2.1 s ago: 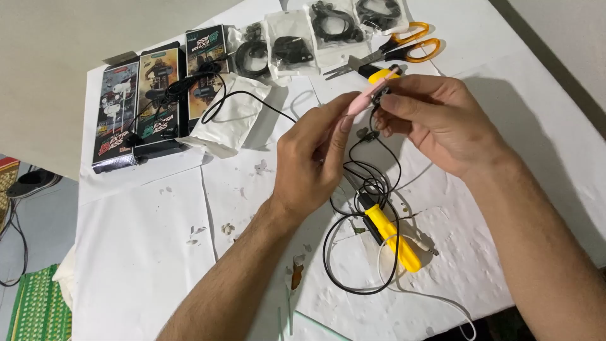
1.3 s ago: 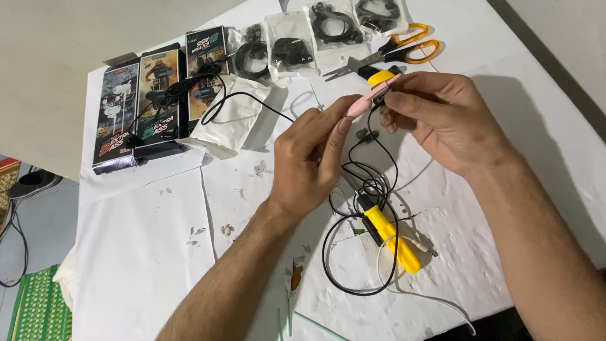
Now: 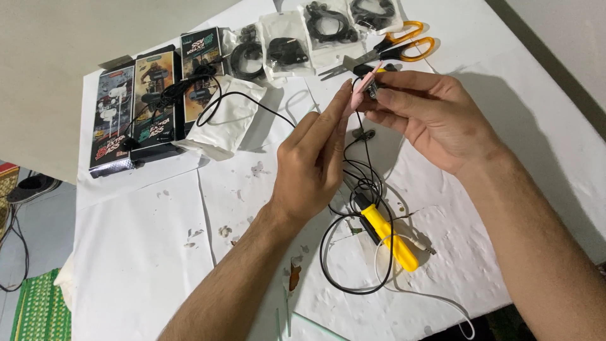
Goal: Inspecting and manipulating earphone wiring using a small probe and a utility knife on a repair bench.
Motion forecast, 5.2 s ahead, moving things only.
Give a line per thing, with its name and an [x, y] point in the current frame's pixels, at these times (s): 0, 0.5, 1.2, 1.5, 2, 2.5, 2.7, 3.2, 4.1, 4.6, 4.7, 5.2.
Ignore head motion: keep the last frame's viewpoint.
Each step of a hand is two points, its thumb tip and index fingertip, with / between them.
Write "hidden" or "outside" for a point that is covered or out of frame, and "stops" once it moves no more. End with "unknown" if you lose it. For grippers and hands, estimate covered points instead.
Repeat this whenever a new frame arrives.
left hand: [343, 122]/[344, 86] [344, 124]/[345, 87] [347, 128]/[352, 92] [348, 127]/[351, 91] [349, 126]/[351, 90] [348, 128]/[348, 92] [344, 125]/[343, 87] [349, 130]/[356, 93] [345, 127]/[354, 92] [341, 123]/[345, 89] [345, 124]/[348, 90] [345, 123]/[349, 93]
right hand: [387, 98]/[382, 77] [389, 96]/[384, 77] [391, 93]/[387, 77] [391, 91]/[390, 74] [394, 91]/[391, 76] [389, 95]/[389, 75] [383, 103]/[383, 83] [385, 94]/[379, 86] [389, 88]/[376, 85] [382, 99]/[372, 89] stops

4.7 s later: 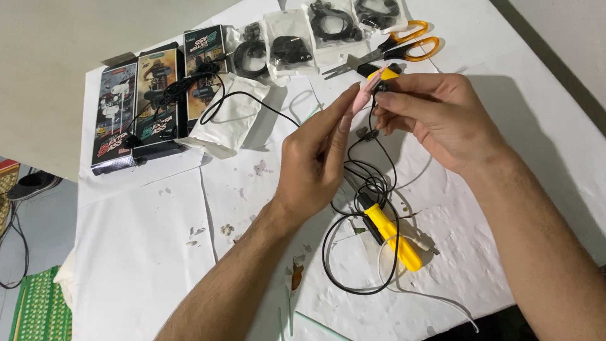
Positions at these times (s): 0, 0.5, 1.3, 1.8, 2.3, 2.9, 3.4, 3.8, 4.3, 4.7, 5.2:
pink probe tool: [363, 95] [363, 96] [359, 95] [366, 95] [364, 93] [363, 94] [370, 98] stops
left hand: [348, 122]/[352, 88] [348, 121]/[353, 91] [349, 120]/[350, 89] [351, 121]/[356, 91] [350, 122]/[354, 87] [347, 123]/[350, 87] [352, 126]/[359, 91] [352, 125]/[363, 89] [352, 125]/[362, 90] [352, 125]/[365, 91] [353, 128]/[366, 93]
right hand: [383, 100]/[372, 91] [380, 99]/[372, 90] [375, 107]/[378, 89] [385, 98]/[379, 75] [393, 95]/[378, 79] [395, 94]/[381, 77] [391, 94]/[377, 80] [393, 94]/[389, 80] [394, 91]/[394, 91] [392, 84]/[386, 98] [399, 78]/[394, 93]

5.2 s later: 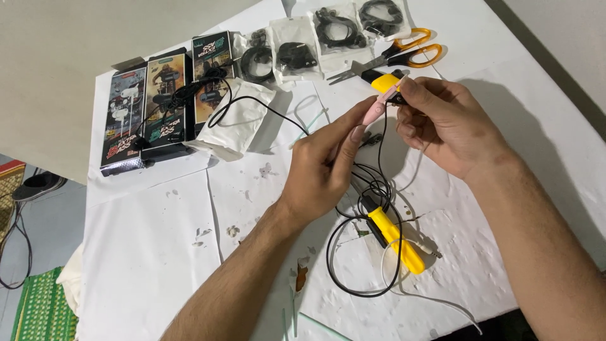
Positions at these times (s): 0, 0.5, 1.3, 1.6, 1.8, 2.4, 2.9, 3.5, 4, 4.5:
pink probe tool: [378, 107] [377, 108] [361, 108] [355, 108] [354, 109] [360, 114] [353, 109] [364, 113] stops
left hand: [359, 133]/[372, 98] [358, 131]/[371, 101] [351, 123]/[356, 119] [347, 120]/[350, 121] [345, 122]/[350, 120] [351, 124]/[356, 125] [345, 119]/[350, 119] [355, 125]/[357, 110] stops
right hand: [403, 85]/[398, 98] [405, 80]/[409, 94] [397, 88]/[393, 84] [398, 94]/[392, 80] [400, 92]/[392, 80] [397, 98]/[389, 87] [400, 89]/[389, 78] [401, 82]/[393, 84] [400, 85]/[394, 85] [401, 88]/[394, 83]

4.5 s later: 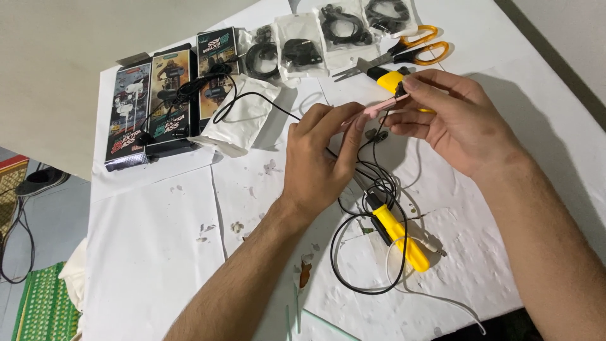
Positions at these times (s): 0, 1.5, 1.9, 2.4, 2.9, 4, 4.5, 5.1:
pink probe tool: [371, 111] [366, 137] [352, 128] [344, 111] [370, 109] [368, 106] [351, 122] [340, 112]
black wired earphones: [378, 185] [379, 185] [377, 185] [376, 185] [378, 184] [376, 183] [368, 181] [359, 173]
left hand: [362, 119]/[364, 109] [370, 138]/[372, 138] [360, 129]/[361, 141] [363, 122]/[347, 134] [360, 120]/[367, 105] [361, 116]/[365, 105] [359, 128]/[360, 129] [344, 114]/[341, 126]
right hand: [407, 85]/[400, 80] [405, 81]/[403, 80] [396, 97]/[384, 86] [392, 99]/[384, 99] [399, 89]/[384, 101] [405, 87]/[394, 87] [414, 78]/[406, 74] [381, 129]/[366, 119]

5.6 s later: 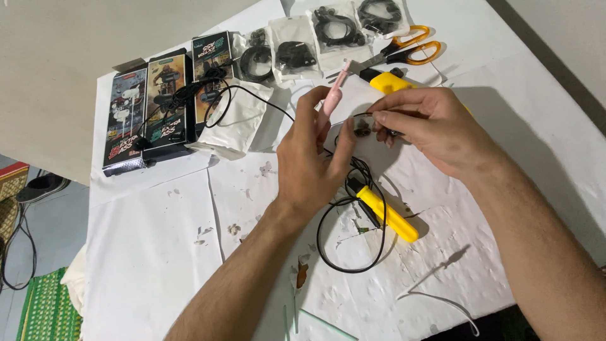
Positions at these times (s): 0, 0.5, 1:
pink probe tool: [332, 98] [349, 114] [351, 110]
left hand: [350, 122]/[331, 100] [333, 136]/[347, 117] [334, 136]/[348, 103]
right hand: [376, 118]/[368, 110] [384, 115]/[377, 103] [384, 111]/[381, 98]

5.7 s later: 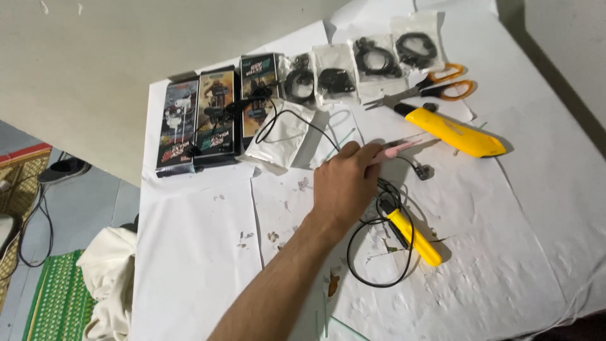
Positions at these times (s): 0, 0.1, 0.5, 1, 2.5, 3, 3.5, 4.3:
pink probe tool: [393, 152] [389, 154] [388, 153] [388, 150] [386, 148] [386, 146] [387, 147] [372, 136]
white wired earphones: [585, 289] [567, 264] [521, 228] [465, 185] hidden hidden hidden [471, 112]
left hand: [373, 164]/[379, 151] [371, 165]/[377, 152] [369, 168]/[371, 153] [368, 162]/[375, 155] [367, 163]/[373, 150] [368, 160]/[373, 149] [368, 162]/[373, 150] [359, 155]/[358, 146]
right hand: [518, 108]/[531, 87] [494, 116]/[508, 95] unknown

